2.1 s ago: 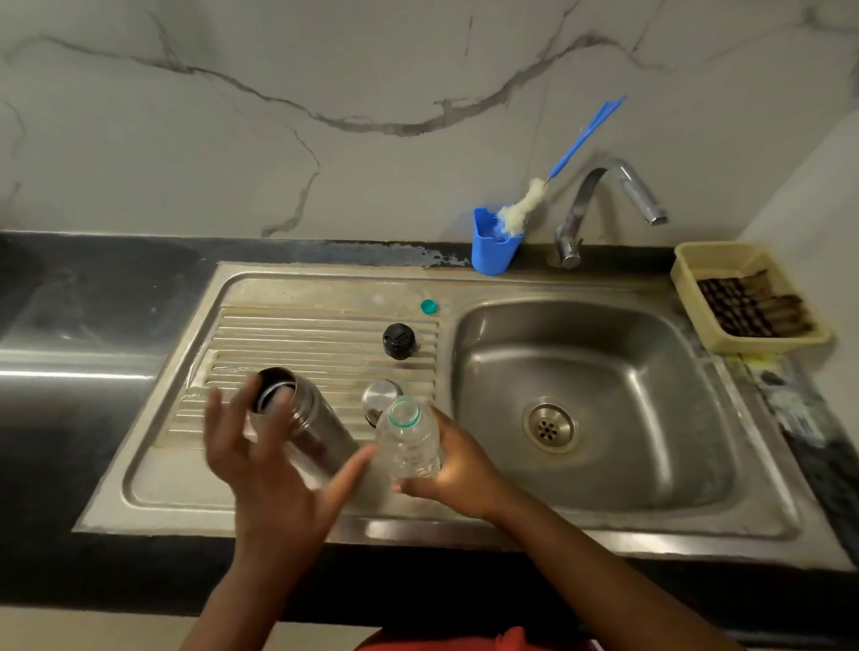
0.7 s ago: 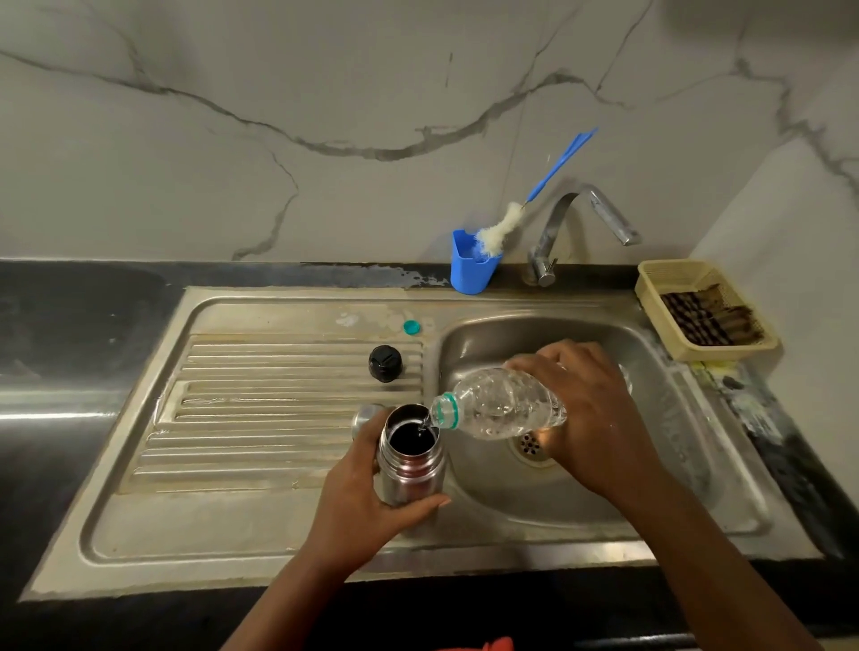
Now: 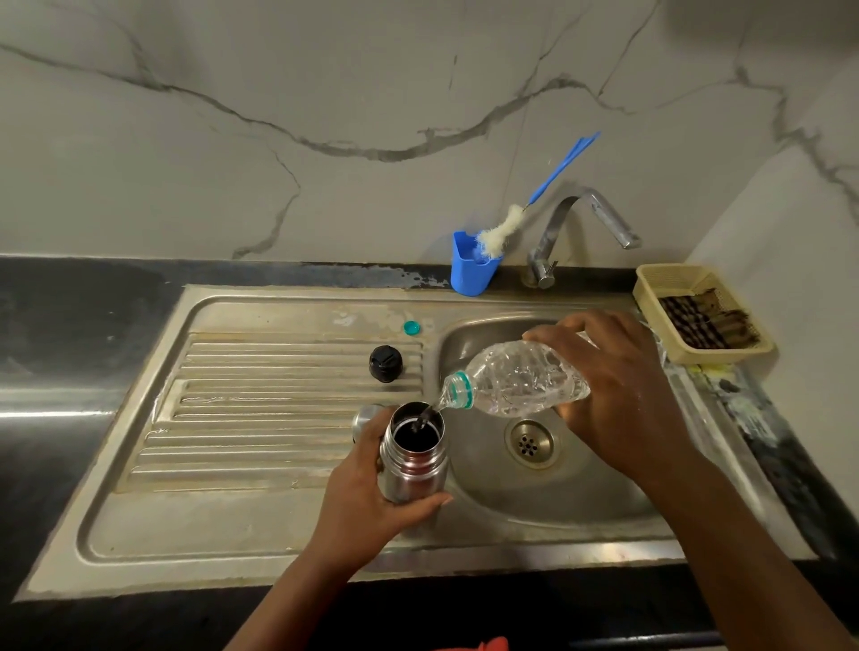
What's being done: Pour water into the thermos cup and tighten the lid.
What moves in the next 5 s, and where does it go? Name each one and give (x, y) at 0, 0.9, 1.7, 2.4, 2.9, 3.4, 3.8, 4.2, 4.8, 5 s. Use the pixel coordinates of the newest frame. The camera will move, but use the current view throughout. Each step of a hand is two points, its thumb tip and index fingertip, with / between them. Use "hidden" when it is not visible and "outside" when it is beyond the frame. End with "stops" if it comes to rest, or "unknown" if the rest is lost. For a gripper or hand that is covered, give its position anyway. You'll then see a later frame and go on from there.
clear plastic water bottle: (544, 373) (553, 362) (542, 360) (548, 344) (553, 336) (552, 330) (551, 323) (547, 320) (535, 313) (531, 312)
right hand: (552, 398)/(532, 337) (579, 390)/(536, 326) (579, 368)/(525, 323) (582, 346)/(526, 306) (583, 319)/(530, 294) (579, 306)/(528, 289) (578, 301)/(524, 283) (573, 298)/(519, 281) (551, 289)/(501, 282) (543, 283)/(496, 282)

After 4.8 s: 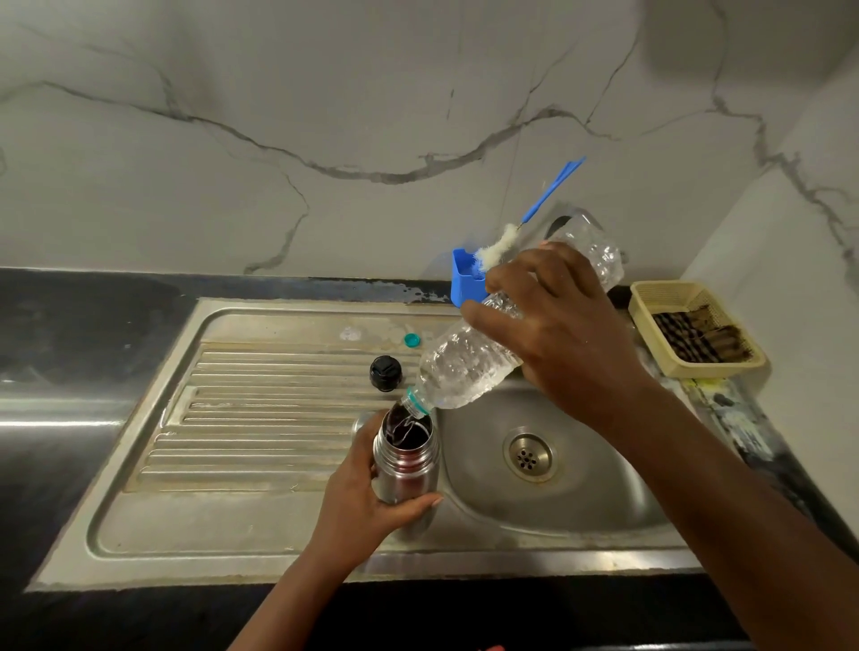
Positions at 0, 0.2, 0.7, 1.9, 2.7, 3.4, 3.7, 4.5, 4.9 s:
clear plastic water bottle: (517, 318) (512, 317) (518, 294) (502, 313) (436, 324) (377, 285) (389, 280) (423, 329) (436, 346)
teal bottle cap: (412, 340) (412, 340) (412, 340) (412, 340) (412, 340) (412, 340) (409, 340) (461, 281) (453, 279)
left hand: (445, 505)/(393, 408) (445, 505)/(394, 409) (444, 504)/(395, 408) (444, 503)/(392, 408) (443, 510)/(391, 405) (394, 343)/(352, 294) (400, 342)/(365, 294) (414, 396)/(402, 332) (412, 409)/(415, 336)
right hand: (530, 296)/(486, 290) (522, 290)/(482, 290) (518, 261)/(485, 267) (511, 315)/(473, 282) (415, 343)/(447, 303) (417, 328)/(411, 305) (427, 346)/(403, 327) (464, 292)/(468, 284) (477, 302)/(486, 310)

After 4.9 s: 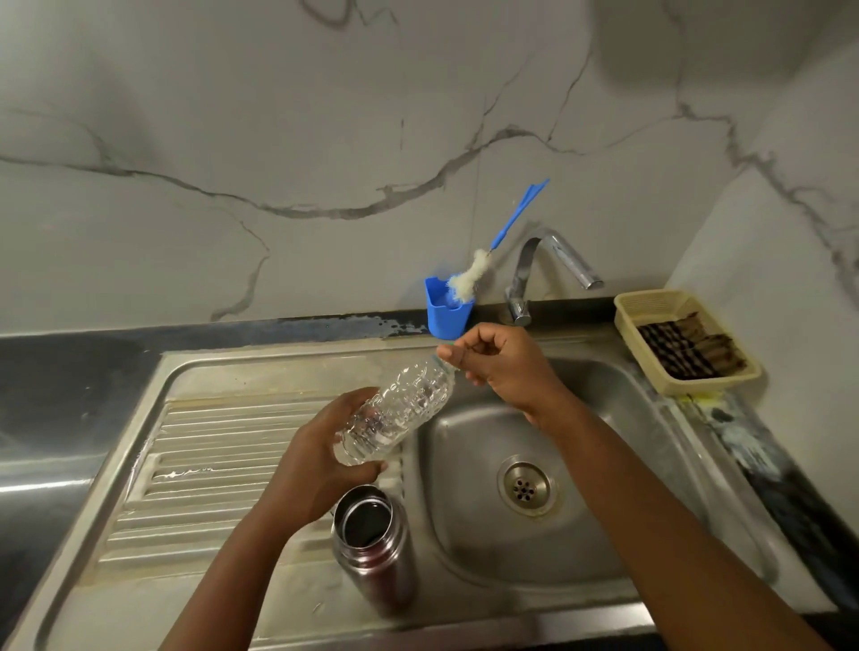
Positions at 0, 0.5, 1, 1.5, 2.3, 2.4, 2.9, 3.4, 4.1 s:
clear plastic water bottle: (396, 409) (400, 405) (351, 377) (299, 326) (307, 337) stops
teal bottle cap: (414, 328) (404, 328) (394, 327) (281, 287) (292, 289) stops
black thermos stopper: (362, 421) (362, 421) (362, 421) (362, 421) (363, 421) (369, 414) (384, 422) (361, 522) (356, 522)
left hand: (382, 471)/(378, 392) (364, 449)/(384, 370) (350, 425)/(324, 367) (328, 353)/(289, 329) (339, 371)/(284, 335) (331, 375)/(270, 342) (332, 543)/(333, 451) (402, 571)/(369, 496) (392, 568)/(360, 491)
right hand: (440, 352)/(453, 356) (466, 346)/(482, 387) (401, 348)/(402, 368) (396, 389)/(397, 391) (368, 441)/(352, 404) (370, 435)/(363, 397) (373, 449)/(369, 383) (360, 569)/(328, 489) (337, 552)/(347, 492)

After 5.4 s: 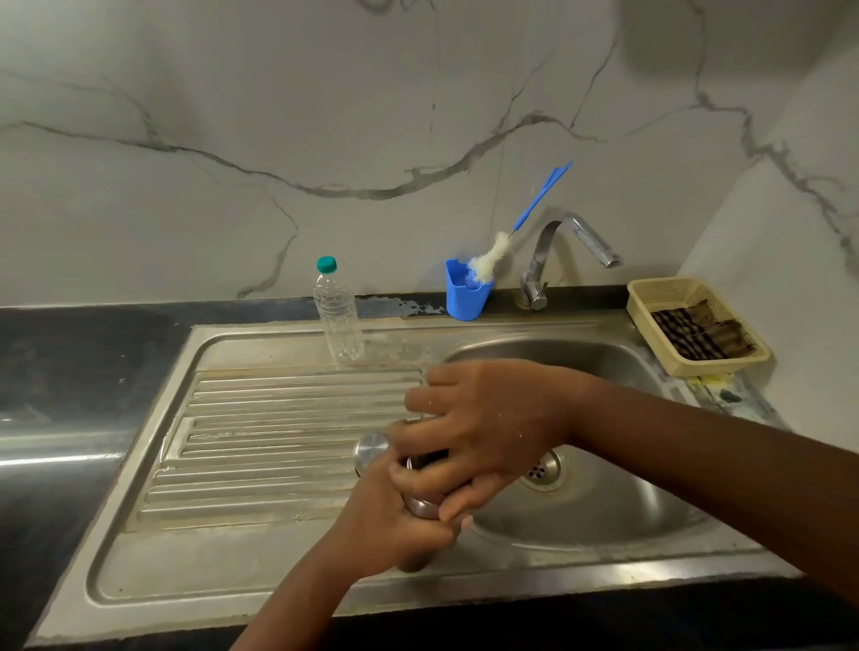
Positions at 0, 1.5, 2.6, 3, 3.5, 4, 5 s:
stainless steel thermos: (420, 514) (434, 486) (390, 496) (367, 485) (421, 487) (429, 500) (419, 498)
black thermos stopper: (428, 460) (452, 449) (383, 425) (356, 415) (427, 424) hidden hidden
steel thermos cup lid: (372, 454) (372, 454) hidden hidden (457, 370) (437, 433) (420, 442)
left hand: (456, 513)/(451, 462) (466, 499)/(461, 422) (429, 490)/(394, 423) (401, 477)/(367, 410) (459, 478)/(426, 409) (463, 486)/(449, 411) (456, 488)/(428, 401)
right hand: (419, 501)/(393, 461) (455, 463)/(415, 408) (381, 336)/(380, 371) (371, 481)/(356, 448) (459, 402)/(443, 331) (402, 459)/(437, 398) (433, 471)/(387, 424)

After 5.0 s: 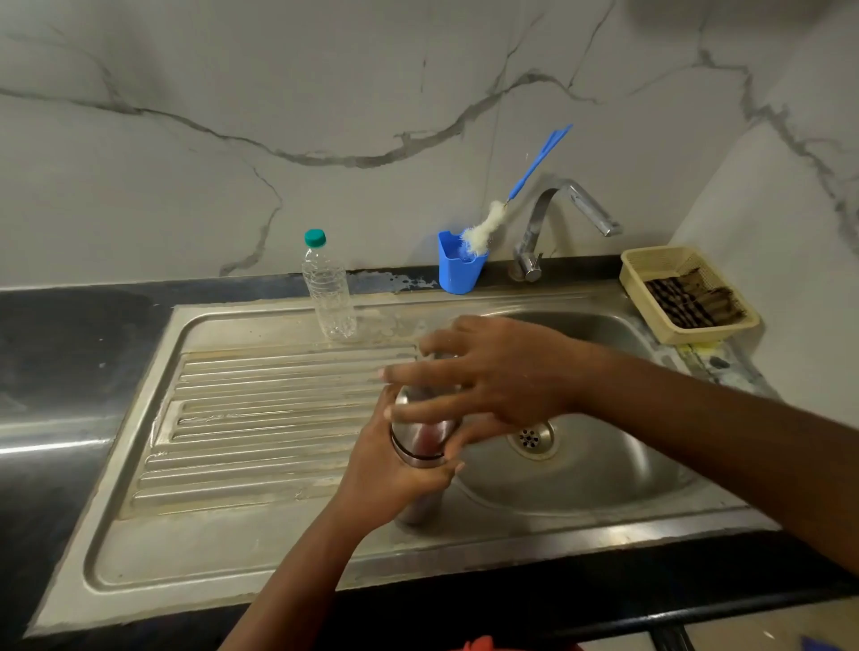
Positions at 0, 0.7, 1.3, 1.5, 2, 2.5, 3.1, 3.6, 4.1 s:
stainless steel thermos: (421, 472) (423, 474) (413, 482) (414, 483) (414, 489) (415, 491) (418, 478) (422, 459) (406, 291)
steel thermos cup lid: (425, 419) (429, 419) (409, 426) (410, 430) (409, 443) (397, 433) (412, 427) (420, 402) (404, 236)
left hand: (460, 462)/(429, 377) (463, 462)/(430, 390) (447, 472)/(412, 403) (457, 469)/(414, 407) (448, 476)/(413, 407) (437, 482)/(413, 445) (454, 480)/(388, 401) (441, 480)/(397, 423) (409, 308)/(388, 265)
right hand: (440, 447)/(390, 401) (463, 423)/(389, 397) (375, 403)/(388, 370) (431, 429)/(364, 414) (420, 479)/(356, 424) (369, 446)/(382, 416) (419, 494)/(412, 390) (428, 479)/(417, 410) (398, 304)/(410, 266)

